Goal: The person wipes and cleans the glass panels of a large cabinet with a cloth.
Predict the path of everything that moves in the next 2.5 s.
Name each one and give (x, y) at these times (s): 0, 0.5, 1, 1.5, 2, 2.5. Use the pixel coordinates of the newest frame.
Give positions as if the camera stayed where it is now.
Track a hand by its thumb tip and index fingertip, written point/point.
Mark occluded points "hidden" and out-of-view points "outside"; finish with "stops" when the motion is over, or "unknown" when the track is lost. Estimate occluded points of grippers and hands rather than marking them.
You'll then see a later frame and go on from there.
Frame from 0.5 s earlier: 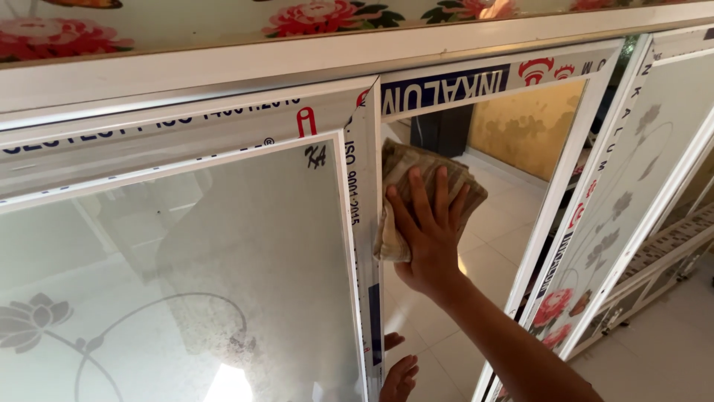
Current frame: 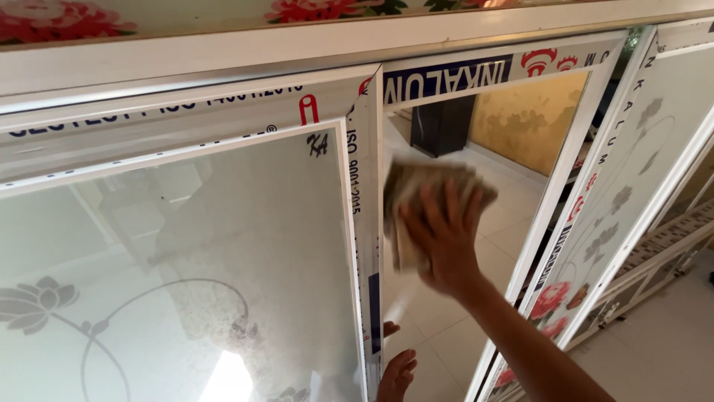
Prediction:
folded beige cloth: (433, 208) (420, 248) (430, 191) (432, 156) (472, 208) (422, 230)
left hand: (406, 366)/(410, 348) (407, 365)/(410, 348) (404, 353)/(399, 335) (408, 359)/(411, 342) (404, 365)/(408, 352) (405, 366)/(410, 354)
right hand: (414, 240)/(405, 201) (389, 279)/(378, 257) (395, 228)/(387, 186) (395, 191)/(391, 146) (448, 224)/(459, 197) (386, 262)/(385, 227)

